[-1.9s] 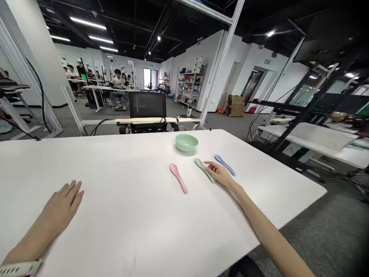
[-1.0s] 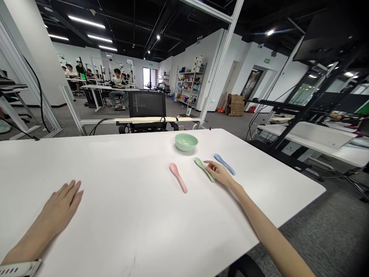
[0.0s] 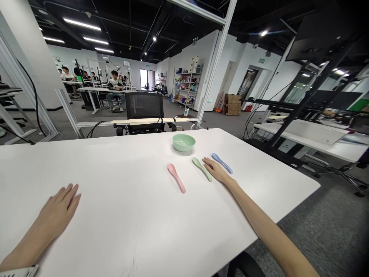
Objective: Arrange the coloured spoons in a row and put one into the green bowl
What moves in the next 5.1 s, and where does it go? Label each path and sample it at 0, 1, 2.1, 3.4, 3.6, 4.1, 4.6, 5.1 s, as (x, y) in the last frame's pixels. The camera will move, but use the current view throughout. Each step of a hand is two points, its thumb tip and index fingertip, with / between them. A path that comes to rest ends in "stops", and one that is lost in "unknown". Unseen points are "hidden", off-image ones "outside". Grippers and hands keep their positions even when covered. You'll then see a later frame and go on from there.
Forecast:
blue spoon: (222, 163) (194, 140) (190, 145) (208, 139) (219, 152) (222, 160) stops
green spoon: (202, 169) (202, 169) (202, 169) (202, 169) (202, 169) (202, 169) (201, 167) (178, 171)
left hand: (75, 197)/(76, 187) (75, 198)/(75, 188) (75, 197)/(75, 187) (77, 197)/(76, 187) (76, 197)/(76, 187) (77, 197)/(78, 186) (77, 197)/(77, 187) (48, 190)/(56, 178)
right hand: (203, 164)/(200, 162) (198, 141)/(198, 144) (205, 165)/(200, 162) (208, 141)/(208, 141) (220, 154)/(220, 153) (223, 160)/(224, 158) (200, 168)/(203, 169) (172, 176)/(179, 178)

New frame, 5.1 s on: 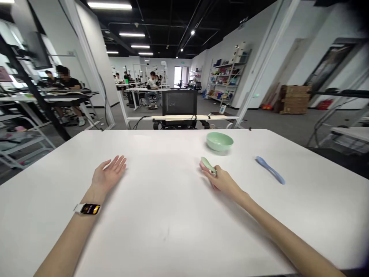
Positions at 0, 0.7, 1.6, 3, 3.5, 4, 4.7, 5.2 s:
green spoon: (210, 168) (231, 165) (240, 166) (208, 173) stops
pink spoon: (204, 168) hidden hidden (239, 172) (239, 172) (235, 167) stops
left hand: (114, 162)/(118, 155) (126, 164)/(127, 162) (131, 173)/(130, 166) stops
right hand: (204, 171)/(211, 175) (231, 170)/(234, 173) (236, 165)/(242, 167) (210, 174)/(210, 174) (210, 173)/(210, 174) (232, 164)/(234, 167) (242, 171)/(241, 174) (242, 171)/(242, 174)

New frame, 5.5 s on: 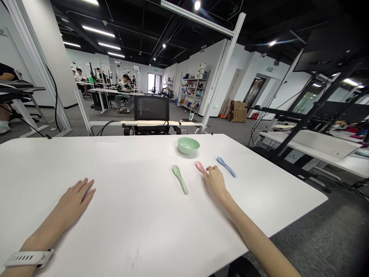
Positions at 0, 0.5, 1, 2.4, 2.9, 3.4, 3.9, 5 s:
blue spoon: (227, 166) (227, 166) (227, 166) (227, 166) (223, 165) (222, 153) (191, 146) (194, 147)
left hand: (91, 191)/(91, 182) (91, 190)/(91, 181) (91, 191)/(91, 181) (74, 190)/(75, 183) stops
right hand: (206, 170)/(205, 172) (184, 181)/(179, 178) (183, 181)/(179, 178) (207, 166)/(202, 163) (217, 161)/(214, 159) (223, 155)/(223, 157) (194, 146)/(195, 147) (207, 158)/(204, 155)

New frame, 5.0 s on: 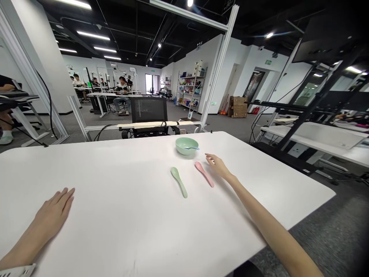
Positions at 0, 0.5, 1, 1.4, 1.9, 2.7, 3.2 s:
blue spoon: (192, 148) (191, 147) (172, 167) (167, 176) (175, 182) (179, 182) (179, 181)
green spoon: (179, 182) (179, 182) (179, 182) (178, 179) (216, 159) (225, 166) (225, 166)
left hand: (68, 198)/(71, 191) (73, 194)/(78, 183) (167, 180)/(173, 166) (165, 179)/(173, 173) (175, 185)/(182, 183) (185, 196)/(184, 180) (185, 195)/(183, 181)
right hand: (207, 158)/(203, 155) (192, 145)/(193, 148) (178, 176)/(176, 173) (176, 184)/(175, 175) (216, 161)/(216, 158) (224, 164)/(226, 169) (226, 165)/(226, 169)

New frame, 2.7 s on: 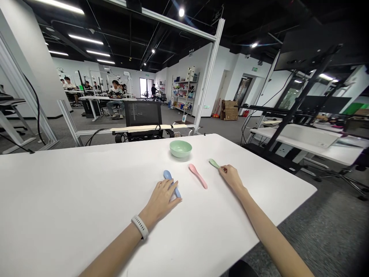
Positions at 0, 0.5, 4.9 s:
left hand: (180, 198)/(179, 183) (180, 198)/(177, 183) (62, 218)/(72, 208)
right hand: (217, 165)/(219, 171) (219, 167)/(219, 170) (212, 164)/(207, 162)

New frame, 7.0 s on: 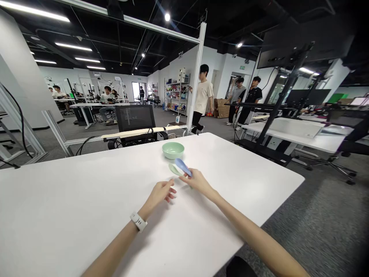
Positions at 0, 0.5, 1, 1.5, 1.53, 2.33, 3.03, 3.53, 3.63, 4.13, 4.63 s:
blue spoon: (184, 168) (207, 164) (212, 165) (215, 167) stops
green spoon: (178, 173) (165, 189) (167, 190) (169, 189) (170, 188) (190, 174) stops
pink spoon: (192, 176) (192, 176) (192, 176) (171, 181) (171, 182) (168, 193) (166, 203) (170, 194) stops
left hand: (179, 179)/(176, 187) (169, 177)/(167, 189) (172, 177)/(167, 192) (171, 173)/(174, 190) (171, 173)/(174, 190) unknown
right hand: (178, 178)/(185, 179) (206, 162)/(207, 164) (205, 163)/(208, 162) (172, 182)/(178, 190) (171, 183)/(177, 191) (191, 173)/(191, 175) (192, 176)/(190, 172) (191, 176)/(189, 175) stops

